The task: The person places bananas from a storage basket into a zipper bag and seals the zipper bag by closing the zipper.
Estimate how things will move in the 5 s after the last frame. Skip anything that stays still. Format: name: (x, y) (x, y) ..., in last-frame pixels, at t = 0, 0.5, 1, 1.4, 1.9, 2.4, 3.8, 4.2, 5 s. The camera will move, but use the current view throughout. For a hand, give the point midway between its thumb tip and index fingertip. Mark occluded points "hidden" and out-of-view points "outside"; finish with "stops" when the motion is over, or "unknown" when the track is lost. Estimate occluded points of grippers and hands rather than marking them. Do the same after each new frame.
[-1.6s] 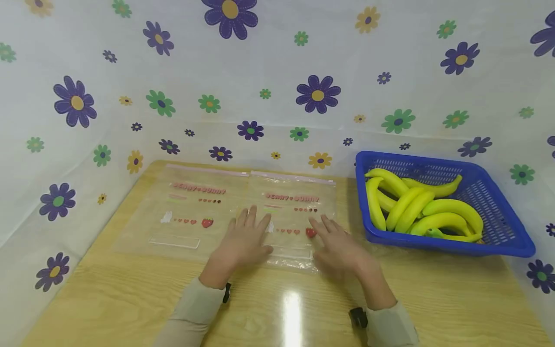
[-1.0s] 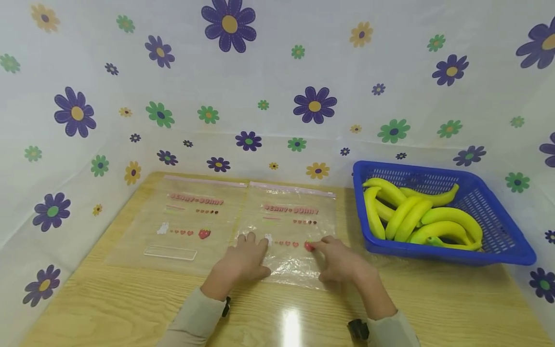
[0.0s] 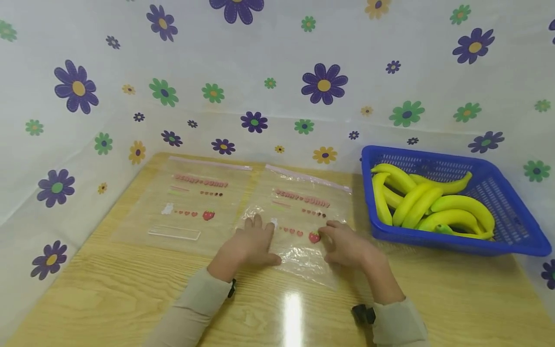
clear zipper bag with pink print: (293, 222) (296, 225) (294, 227) (291, 227) (281, 228) (282, 223) (282, 218) stops
left hand: (268, 237) (266, 245) (261, 248) (267, 250) (260, 251) (255, 245) (250, 234) (244, 235) (306, 231)
right hand: (309, 238) (309, 239) (313, 234) (313, 234) (315, 236) (317, 236) (310, 244) (316, 235) (334, 234)

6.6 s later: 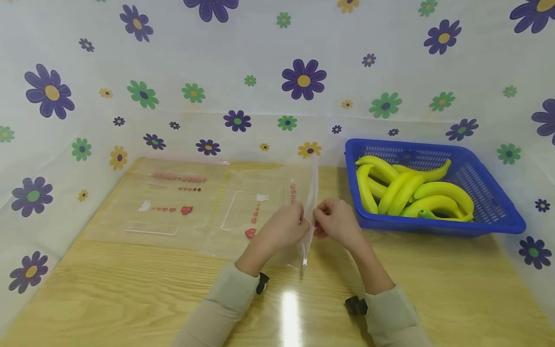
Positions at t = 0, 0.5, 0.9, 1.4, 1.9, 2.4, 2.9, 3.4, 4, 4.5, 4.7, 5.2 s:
clear zipper bag with pink print: (267, 210) (268, 205) (279, 195) (282, 198) (289, 209) (283, 192) (279, 193) (283, 203) (300, 201) (285, 204) stops
left hand: (292, 219) (294, 207) (284, 179) (274, 177) (273, 190) (273, 188) (288, 186) (260, 171) (278, 175) (269, 170) stops
right hand: (303, 213) (308, 206) (318, 198) (328, 192) (319, 192) (322, 190) (327, 185) (338, 182) (341, 184) (325, 194) stops

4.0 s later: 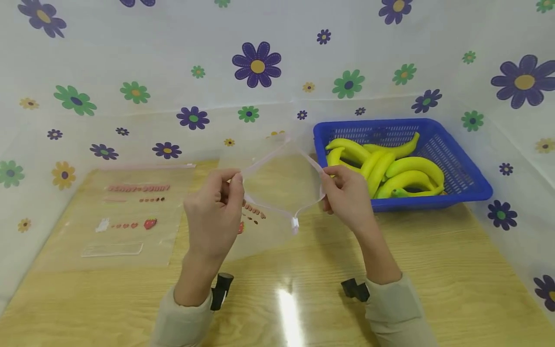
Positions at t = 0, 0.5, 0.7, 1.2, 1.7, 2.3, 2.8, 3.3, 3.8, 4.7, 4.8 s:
clear zipper bag with pink print: (265, 200) (249, 205) (249, 205) (247, 203) (244, 204) (248, 205) (244, 205) (241, 205) (237, 206) (238, 211) (240, 212)
single yellow banana: (334, 160) (334, 160) (334, 160) (334, 160) (334, 160) (334, 160) (334, 160) (327, 173) (317, 161) (270, 187) (269, 186)
left hand: (234, 176) (224, 171) (222, 172) (222, 173) (216, 172) (225, 177) (224, 176) (222, 176) (222, 177) (230, 179) (231, 180)
right hand: (308, 175) (293, 188) (292, 188) (291, 191) (287, 192) (289, 190) (324, 168) (326, 178) (318, 166) (276, 186) (276, 187)

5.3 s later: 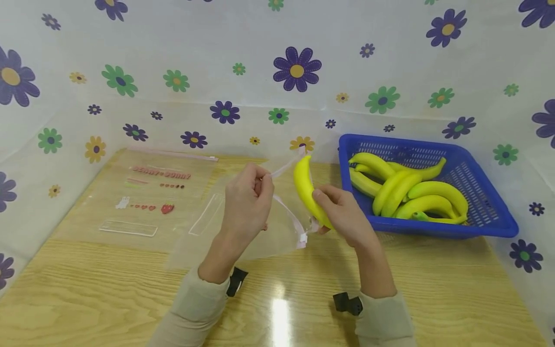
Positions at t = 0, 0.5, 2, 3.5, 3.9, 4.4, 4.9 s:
single yellow banana: (307, 193) (301, 196) (273, 223) (267, 231) (266, 231) (263, 229) (262, 227)
pair of yellow bananas: (395, 191) (395, 191) (395, 191) (394, 193) (379, 187) (372, 184) (375, 177)
right hand: (300, 192) (299, 192) (311, 190) (385, 186) (379, 172) (372, 169) (370, 163)

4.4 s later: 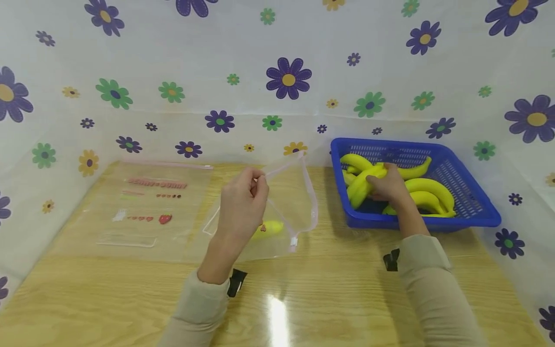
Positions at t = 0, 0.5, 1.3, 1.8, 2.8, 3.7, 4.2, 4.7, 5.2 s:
pair of yellow bananas: (365, 183) (368, 177) (345, 184) (336, 192) (320, 200) (308, 210) (300, 204) (278, 207) (281, 217)
right hand: (363, 170) (361, 164) (336, 178) (334, 187) (315, 198) (307, 197) (306, 187) stops

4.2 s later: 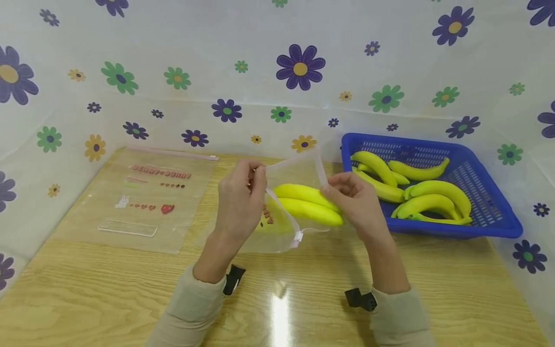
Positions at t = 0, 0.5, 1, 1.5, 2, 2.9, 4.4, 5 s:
clear zipper bag with pink print: (270, 205) (268, 207) (274, 215) (268, 210) (280, 207) (281, 212) stops
pair of yellow bananas: (306, 203) (283, 206) (286, 217) (276, 215) (283, 208) (286, 214) (266, 221) (272, 217)
left hand: (256, 171) (255, 170) (267, 179) (258, 173) (267, 187) (272, 189) (266, 178) (259, 183)
right hand: (313, 185) (309, 186) (310, 184) (302, 213) (315, 192) (315, 194) (308, 199) (311, 199)

